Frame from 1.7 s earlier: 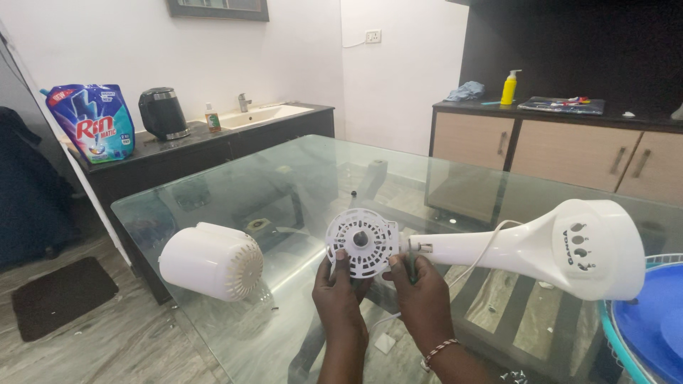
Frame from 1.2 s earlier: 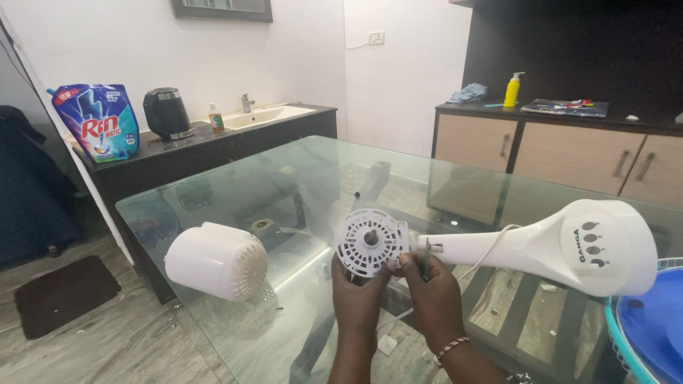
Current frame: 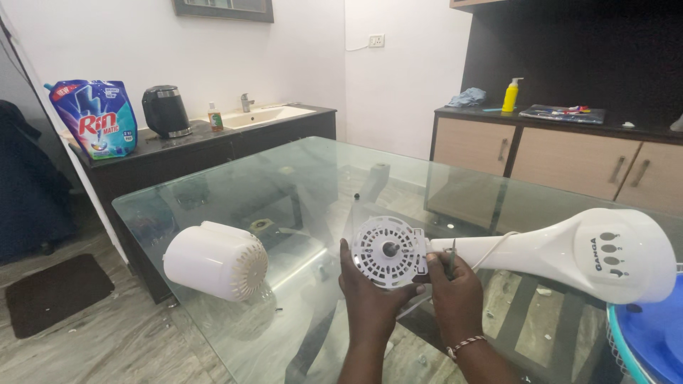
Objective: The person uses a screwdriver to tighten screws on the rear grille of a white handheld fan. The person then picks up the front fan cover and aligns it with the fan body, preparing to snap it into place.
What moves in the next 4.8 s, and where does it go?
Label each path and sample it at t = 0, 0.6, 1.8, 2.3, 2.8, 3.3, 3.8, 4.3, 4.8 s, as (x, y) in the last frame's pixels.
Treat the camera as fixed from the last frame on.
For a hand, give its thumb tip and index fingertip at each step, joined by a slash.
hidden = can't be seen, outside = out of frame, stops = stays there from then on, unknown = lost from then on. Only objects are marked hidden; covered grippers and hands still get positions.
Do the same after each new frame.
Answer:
white fan body with motor and round grille: (526, 253) (529, 254) (521, 243) (516, 243) (508, 241) stops
green-handled screwdriver: (451, 261) (458, 262) (454, 255) (463, 255) (411, 241) (401, 234) (400, 227) (400, 226) (405, 230)
left hand: (422, 291)/(341, 243) (421, 275)/(367, 243) (420, 282)/(354, 238) (410, 283)/(353, 239) (408, 273)/(352, 245) (406, 266)/(352, 241) (407, 272)/(352, 241) (410, 275)/(351, 240) (406, 270)/(352, 241)
right hand: (431, 256)/(425, 258) (434, 256)/(428, 258) (440, 254)/(431, 261) (447, 250)/(449, 257) (394, 247)/(399, 242) (386, 242)/(400, 245) (385, 240)/(397, 240) (383, 245)/(397, 240) (386, 244)/(395, 246)

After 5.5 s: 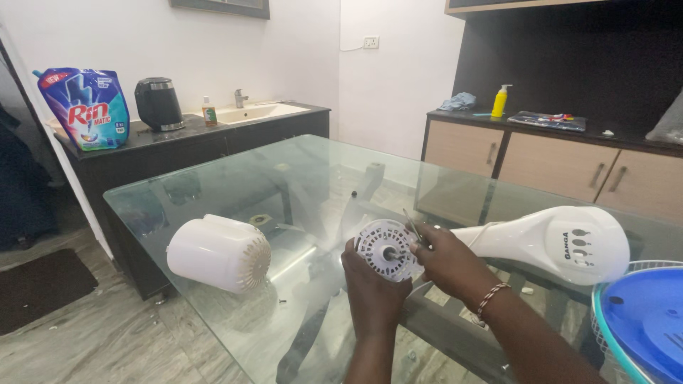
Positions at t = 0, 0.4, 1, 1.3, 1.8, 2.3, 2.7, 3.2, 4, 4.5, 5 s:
green-handled screwdriver: (415, 229) (419, 243) (409, 245) (402, 241) hidden hidden hidden hidden hidden (395, 241) hidden
right hand: (407, 246)/(408, 226) (415, 248)/(416, 241) (407, 247)/(408, 242) (401, 242)/(403, 243) (395, 243)/(399, 242) (397, 240)/(402, 244) (395, 245)/(405, 243) (396, 251)/(410, 234) (395, 231)/(411, 234) (400, 240)/(410, 232) (389, 243)/(401, 227)

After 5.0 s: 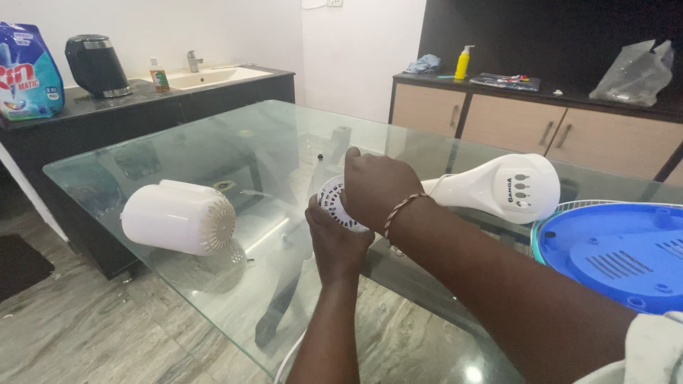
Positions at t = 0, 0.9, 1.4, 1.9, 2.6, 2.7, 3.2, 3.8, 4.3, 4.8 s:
white fan body with motor and round grille: (456, 190) (455, 191) (454, 191) (457, 191) (458, 193) (458, 191) (461, 187) stops
green-handled screwdriver: hidden hidden hidden hidden hidden hidden hidden (374, 163) (379, 187) (381, 187)
right hand: (350, 189)/(361, 173) (348, 200)/(363, 178) (345, 201)/(369, 178) (354, 201)/(372, 183) (350, 202)/(364, 181) (352, 191)/(365, 176) (363, 193)/(377, 176) (365, 165)/(381, 168) (382, 190)/(382, 183) (381, 191)/(386, 185)

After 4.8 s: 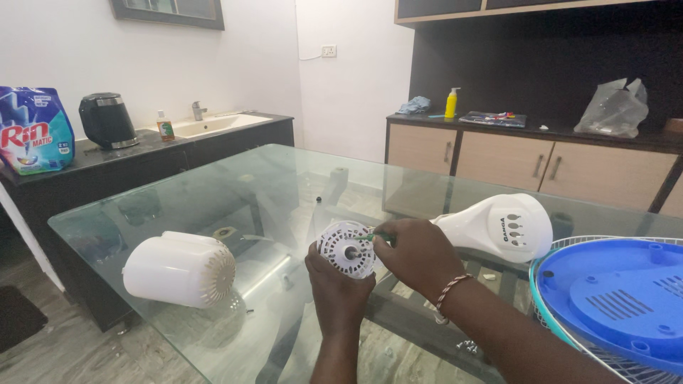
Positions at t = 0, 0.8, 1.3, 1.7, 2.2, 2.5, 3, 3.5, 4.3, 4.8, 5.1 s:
green-handled screwdriver: (376, 237) (375, 236) (359, 239) (362, 235) hidden hidden hidden (359, 239) (358, 242) hidden hidden
left hand: (372, 272)/(317, 241) (374, 273)/(317, 241) (373, 269)/(316, 243) (372, 271)/(317, 241) (370, 264)/(316, 243) (366, 255)/(315, 243) (370, 252)/(320, 241) (373, 269)/(320, 242) (375, 268)/(319, 242) (370, 261)/(317, 243) (375, 268)/(319, 243)
right hand: (376, 242)/(381, 234) (373, 236)/(378, 237) (360, 238)/(372, 248) (361, 238)/(369, 242) (352, 243)/(367, 249) (355, 251)/(367, 246) (359, 245)/(369, 247) (363, 246)/(370, 245) (363, 250)/(370, 246) (357, 250)/(370, 251) (355, 241)/(373, 252)

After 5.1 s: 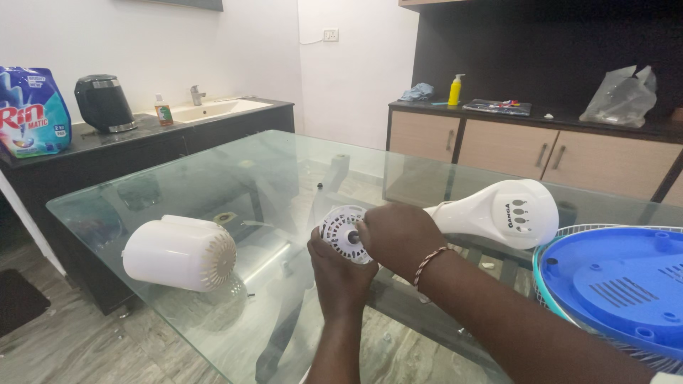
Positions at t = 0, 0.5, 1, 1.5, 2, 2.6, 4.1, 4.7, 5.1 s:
white fan body with motor and round grille: (459, 215) (459, 215) (457, 216) (445, 217) (444, 221) (440, 222) stops
green-handled screwdriver: hidden hidden hidden (396, 259) (398, 264) (396, 264) (383, 275) (384, 276) (391, 268)
left hand: (378, 252)/(321, 226) (381, 253)/(322, 227) (376, 252)/(319, 226) (371, 257)/(314, 231) (364, 267)/(308, 239) (347, 283)/(296, 250) (358, 275)/(362, 280) (366, 273)/(371, 278) (353, 292)/(317, 228)
right hand: (358, 225)/(376, 236) (361, 228)/(367, 221) (360, 225)/(364, 223) (387, 262)/(396, 255) (391, 266)/(387, 274) (389, 265)/(389, 271) (370, 284)/(372, 271) (372, 279)/(376, 276) (380, 271)/(383, 271)

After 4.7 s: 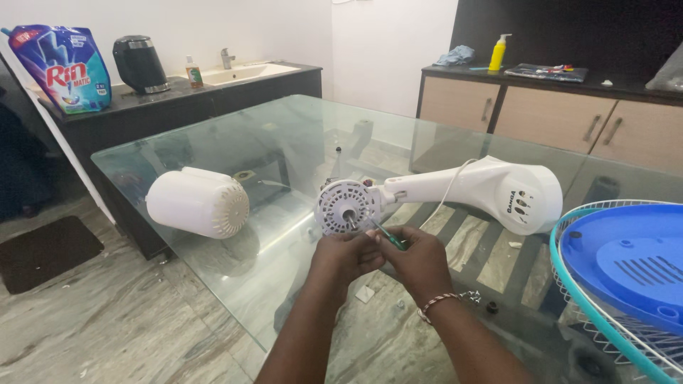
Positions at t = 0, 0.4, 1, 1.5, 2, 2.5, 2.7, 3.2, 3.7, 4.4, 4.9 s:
white fan body with motor and round grille: (448, 186) (448, 186) (449, 182) (470, 190) (474, 196) (476, 195) (472, 198) (465, 189) (463, 189) (464, 191) (441, 175)
green-handled screwdriver: (390, 237) (397, 230) (399, 221) (410, 206) (406, 206) (406, 205) (406, 206) (385, 219) (384, 216) (383, 207) (385, 219)
left hand: (371, 233)/(377, 239) (357, 250)/(324, 185) (358, 212)/(335, 169) (376, 200)/(345, 166) (367, 205)/(342, 184) (365, 203)/(342, 184) (364, 204)/(342, 186) (364, 200)/(333, 179) (361, 201)/(328, 177) (361, 207)/(328, 177) (376, 216)/(341, 188)
right hand: (377, 239)/(382, 237) (385, 231)/(390, 233) (388, 221)/(393, 225) (403, 215)/(397, 216) (400, 214)/(394, 216) (399, 215)/(395, 217) (399, 216)/(395, 217) (372, 222)/(377, 219) (362, 221)/(374, 225) (360, 221)/(366, 223) (373, 222)/(374, 216)

